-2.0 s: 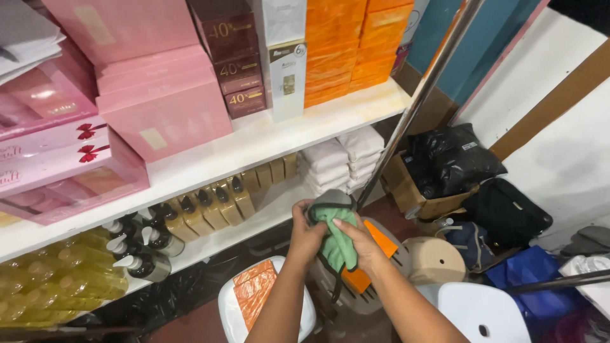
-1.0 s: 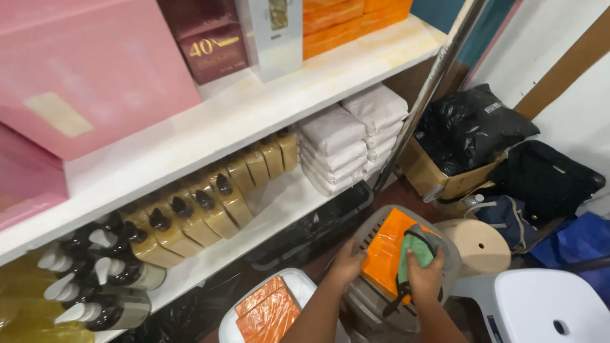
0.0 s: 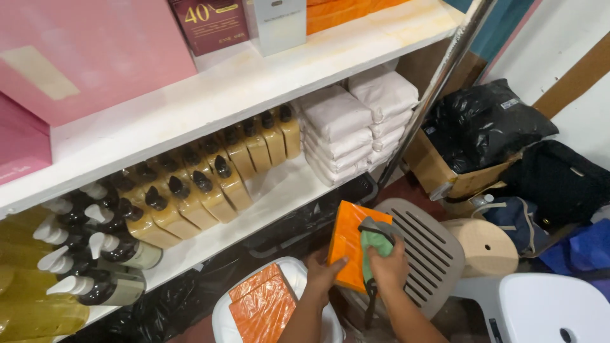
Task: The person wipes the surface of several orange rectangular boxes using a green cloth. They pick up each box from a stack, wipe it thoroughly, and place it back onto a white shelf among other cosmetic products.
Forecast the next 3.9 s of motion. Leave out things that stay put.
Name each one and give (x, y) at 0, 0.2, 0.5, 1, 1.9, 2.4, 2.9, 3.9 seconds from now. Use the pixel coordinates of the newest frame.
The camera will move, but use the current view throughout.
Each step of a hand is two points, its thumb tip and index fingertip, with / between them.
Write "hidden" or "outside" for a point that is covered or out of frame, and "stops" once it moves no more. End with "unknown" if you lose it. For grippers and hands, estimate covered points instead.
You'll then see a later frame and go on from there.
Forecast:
green and gray cloth: (376, 244) (371, 251) (344, 271) (300, 155) outside outside outside outside
orange wrapped box: (353, 245) (346, 251) (329, 243) (193, 323) hidden hidden hidden outside
left hand: (344, 257)/(323, 252) (340, 270)/(334, 256) (321, 288)/(309, 246) outside/(236, 251) unknown
right hand: (369, 249)/(397, 235) (365, 253)/(387, 242) (337, 285)/(352, 261) (296, 174)/(318, 123) outside unknown

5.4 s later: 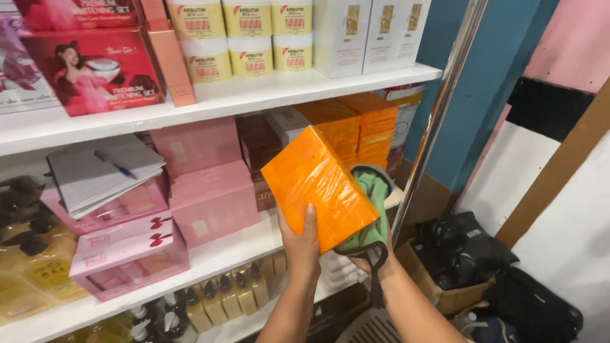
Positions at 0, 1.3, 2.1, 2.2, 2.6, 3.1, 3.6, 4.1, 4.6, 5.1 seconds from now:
green and gray cloth: (372, 212) (390, 154) (392, 136) (392, 138) (386, 134) (387, 138) (379, 126) (378, 133) (375, 170) (345, 217)
orange wrapped box: (318, 189) (389, 113) (392, 104) (394, 105) (383, 106) (375, 104) (369, 109) (366, 104) stops
left hand: (309, 206)/(288, 191) (361, 114)/(337, 114) (381, 125)/(353, 115) (379, 124)/(356, 116) (364, 121)/(354, 128) (352, 119)/(341, 110) (353, 128)/(344, 129) (367, 147)/(355, 132) (348, 180)/(345, 169) (331, 225)/(328, 212)
right hand: (374, 197)/(344, 191) (395, 140)/(379, 143) (404, 117)/(391, 121) (404, 118)/(393, 122) (387, 114)/(396, 125) (384, 133)/(396, 131) (386, 113)/(396, 106) (381, 131)/(387, 127) (393, 163)/(368, 159) (347, 216)/(346, 210)

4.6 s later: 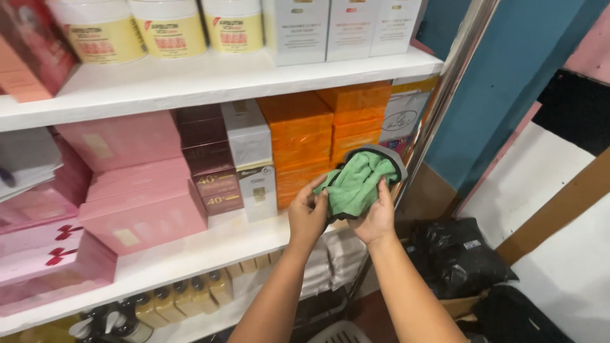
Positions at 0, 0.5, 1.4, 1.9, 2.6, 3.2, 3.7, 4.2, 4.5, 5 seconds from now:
green and gray cloth: (360, 183) (308, 247) (303, 331) outside outside outside outside outside outside outside
left hand: (325, 192)/(324, 177) (286, 260)/(285, 241) (292, 338)/(295, 327) outside outside outside outside outside outside outside
right hand: (384, 176)/(355, 168) (312, 245)/(316, 232) (302, 333)/(308, 308) outside/(302, 334) outside outside outside outside outside outside

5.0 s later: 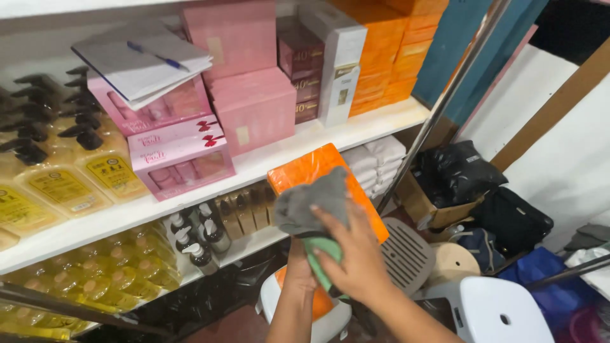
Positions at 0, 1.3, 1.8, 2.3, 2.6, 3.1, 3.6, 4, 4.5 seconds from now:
green and gray cloth: (315, 214) (369, 146) (373, 176) (358, 152) (351, 93) (293, 94) (339, 133) (360, 134) (400, 160)
orange wrapped box: (322, 181) (333, 160) (303, 134) (302, 151) (299, 162) (293, 180) (270, 148) (291, 139) (358, 71)
left hand: (296, 233)/(316, 207) (331, 183)/(313, 154) (308, 166)/(293, 142) (309, 187)/(301, 158) (292, 196)/(294, 156) (278, 206)/(281, 168) (240, 159)/(258, 144) (254, 153)/(277, 140) (316, 98)/(307, 80)
right hand: (322, 244)/(326, 202) (371, 144)/(376, 121) (366, 175)/(360, 173) (358, 147)/(367, 140) (335, 113)/(357, 71) (293, 109)/(285, 67) (350, 147)/(337, 137) (373, 148)/(357, 142) (413, 133)/(389, 122)

